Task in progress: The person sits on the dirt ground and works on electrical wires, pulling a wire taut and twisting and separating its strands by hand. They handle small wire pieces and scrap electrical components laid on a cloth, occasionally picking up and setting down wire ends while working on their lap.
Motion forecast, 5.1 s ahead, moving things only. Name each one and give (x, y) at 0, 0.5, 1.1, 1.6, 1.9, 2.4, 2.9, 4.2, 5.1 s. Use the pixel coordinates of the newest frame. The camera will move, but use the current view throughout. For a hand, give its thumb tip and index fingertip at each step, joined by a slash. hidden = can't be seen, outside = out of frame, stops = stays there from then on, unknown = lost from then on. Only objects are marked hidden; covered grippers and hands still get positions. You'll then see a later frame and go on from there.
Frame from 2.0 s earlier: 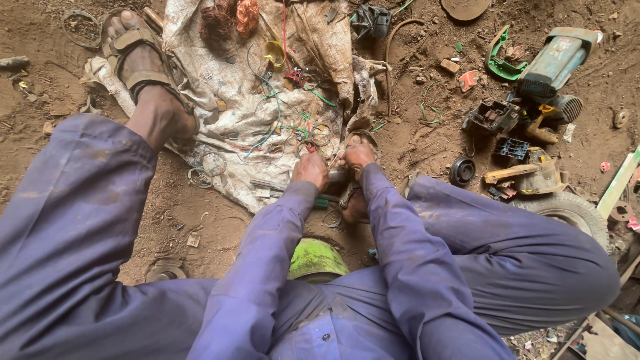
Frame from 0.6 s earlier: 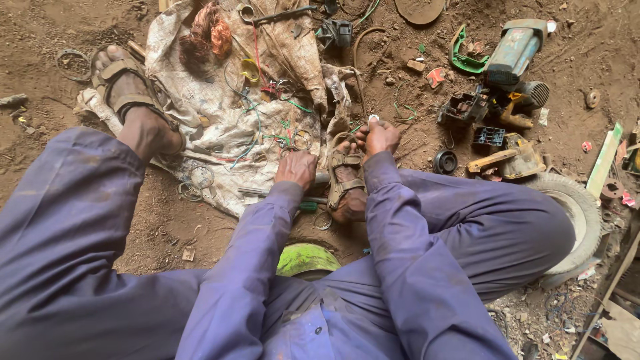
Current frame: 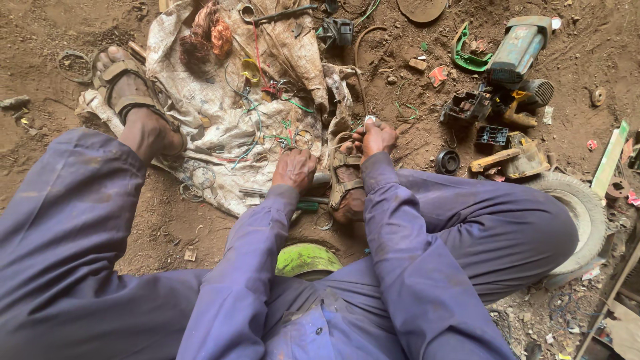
metal rod with shiny round end: (369, 121) (367, 122) (346, 132) (333, 141) (324, 148) (322, 150) (320, 153) (313, 164) (312, 166)
left hand: (307, 160)/(308, 160) (308, 161)/(310, 161) (306, 160)/(310, 162) (305, 159)/(305, 163) (306, 161)/(303, 160) (304, 165)/(302, 166) (306, 165)/(301, 167) (294, 178)/(291, 178) (295, 181)/(290, 180)
right hand: (370, 118)/(366, 123) (367, 118)/(363, 123) (344, 128)/(344, 135) (328, 134)/(328, 140) (318, 139)/(320, 142) (321, 142)/(321, 141) (319, 149)/(319, 147) (308, 151)/(309, 154) (311, 151)/(314, 153)

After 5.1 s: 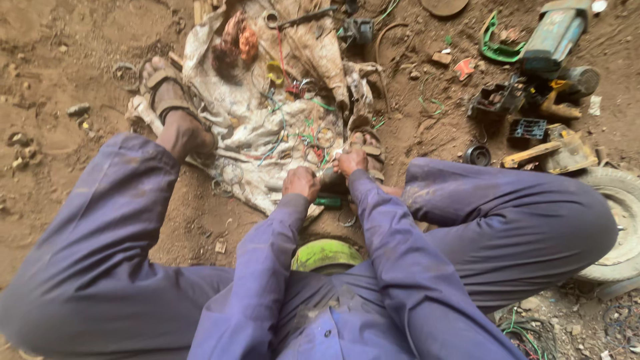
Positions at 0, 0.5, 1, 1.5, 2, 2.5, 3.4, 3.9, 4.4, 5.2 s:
metal rod with shiny round end: (336, 163) (332, 167) (328, 175) hidden hidden hidden hidden hidden hidden hidden
left hand: (318, 177)/(314, 176) (319, 179)/(314, 180) (315, 181)/(312, 182) (308, 186)/(303, 185) (314, 191)/(307, 187) (311, 185)/(296, 181) (283, 198)/(280, 197) (282, 199)/(275, 199) (281, 209)/(275, 211) (272, 208)/(265, 209)
right hand: (335, 149)/(338, 150) (327, 156)/(327, 160) (323, 161)/(321, 165) (324, 160)/(323, 163) (310, 165)/(311, 169) (298, 155)/(297, 160) (292, 177)/(287, 184) (287, 190)/(286, 192) (285, 192)/(286, 193) (277, 205)/(275, 205)

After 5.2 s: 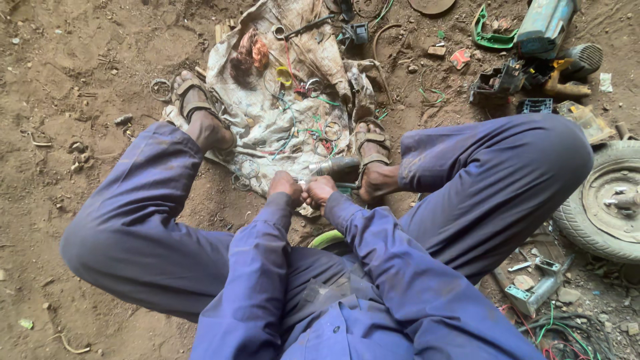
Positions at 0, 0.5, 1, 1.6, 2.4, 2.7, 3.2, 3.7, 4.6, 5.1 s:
metal rod with shiny round end: hidden hidden hidden (332, 90) (325, 84) (330, 93) hidden hidden (251, 86) (251, 86)
thin white-sheathed copper wire: hidden hidden hidden (329, 123) (325, 123) (325, 125) (327, 126) (324, 125) (328, 122) (342, 143)
left hand: (301, 189)/(294, 191) (290, 159)/(290, 157) (309, 153)/(311, 158) (320, 147)/(321, 149) (319, 145)/(319, 145) (310, 145)/(311, 145) (311, 140)/(309, 144) (312, 136)/(314, 138) (323, 130)/(324, 134) (336, 153)/(338, 157)
right hand: (305, 188)/(303, 187) (347, 142)/(344, 145) (344, 151)/(351, 151) (334, 140)/(335, 133) (332, 137)/(336, 127) (338, 140)/(344, 132) (341, 140)/(340, 140) (335, 134)/(339, 128) (326, 128)/(328, 132) (348, 148)/(351, 135)

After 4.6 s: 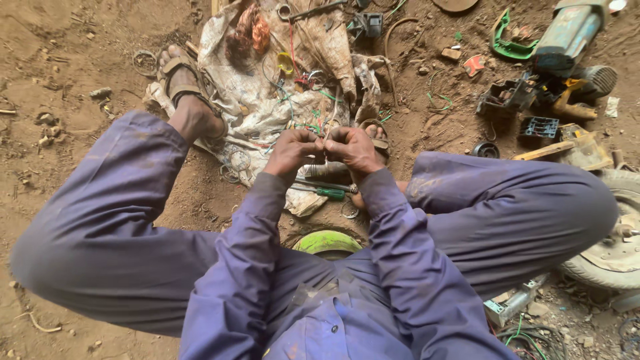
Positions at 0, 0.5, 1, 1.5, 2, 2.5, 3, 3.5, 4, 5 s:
thin white-sheathed copper wire: (327, 135) (344, 184) (334, 187) (336, 174) (338, 176) (331, 174) (323, 172) (348, 206) (342, 178) (318, 166)
left hand: (321, 143)/(322, 147) (335, 189)/(336, 192) (326, 190)/(322, 185) (329, 179)/(327, 170) (335, 179)/(333, 169) (317, 176)/(316, 168) (308, 161)/(319, 147) (326, 211)/(323, 216) (287, 180)/(292, 196) (178, 144)/(195, 130)
right hand: (325, 142)/(326, 146) (350, 193)/(355, 182) (344, 186)/(348, 177) (333, 176)/(341, 170) (334, 179)/(341, 175) (351, 169)/(348, 169) (352, 179)/(343, 188) (368, 194)/(387, 211) (437, 159)/(435, 183) (464, 132)/(456, 154)

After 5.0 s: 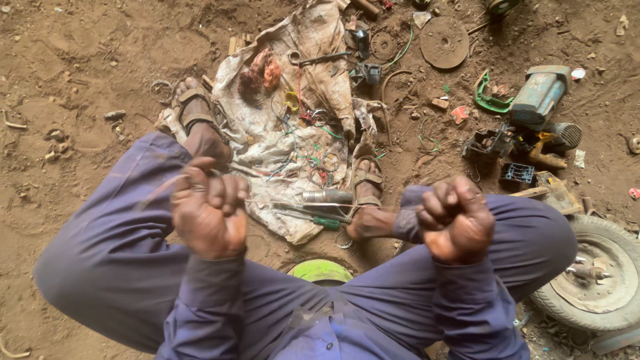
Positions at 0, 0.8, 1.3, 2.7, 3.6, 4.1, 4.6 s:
thin white-sheathed copper wire: (330, 205) (390, 219) (394, 225) (345, 197) (411, 187) (417, 177) (393, 229)
left hand: (208, 178)/(224, 167) (319, 191)/(297, 159) (379, 230)/(391, 219) (320, 190)/(329, 192) (304, 192)/(305, 192) (282, 150)/(271, 139) (373, 235)/(377, 234)
right hand: (456, 183)/(449, 201) (440, 188)/(432, 209) (461, 172)/(447, 187) (380, 195)/(365, 193) (455, 190)/(448, 211) (441, 194)/(439, 216) (419, 191)/(422, 212)

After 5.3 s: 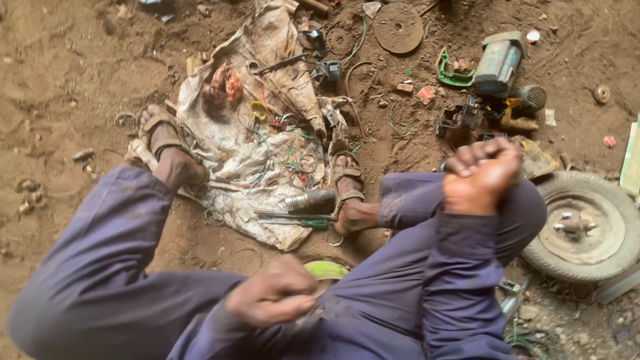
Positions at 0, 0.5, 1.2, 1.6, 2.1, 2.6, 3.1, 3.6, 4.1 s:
thin white-sheathed copper wire: hidden hidden (317, 204) (294, 214) (272, 188) hidden hidden hidden hidden
blue-green insulated wire: (263, 172) (263, 172) (263, 172) (263, 172) (263, 172) (263, 172) (263, 172) (263, 172) (267, 143)
left hand: (315, 278)/(301, 286) (320, 232)/(280, 178) (276, 199)/(284, 208) (265, 186)/(271, 198) (266, 181)/(269, 174) (211, 77)/(201, 56) (199, 100)/(194, 89) (288, 163)/(290, 167) (267, 156)/(261, 160)
right hand: (490, 134)/(483, 151) (355, 207)/(355, 218) (328, 215)/(323, 213) (304, 228)/(296, 213) (298, 245)/(295, 239) (298, 232)/(295, 209) (291, 222)/(287, 201) (300, 239)/(294, 217) (297, 234)/(293, 213)

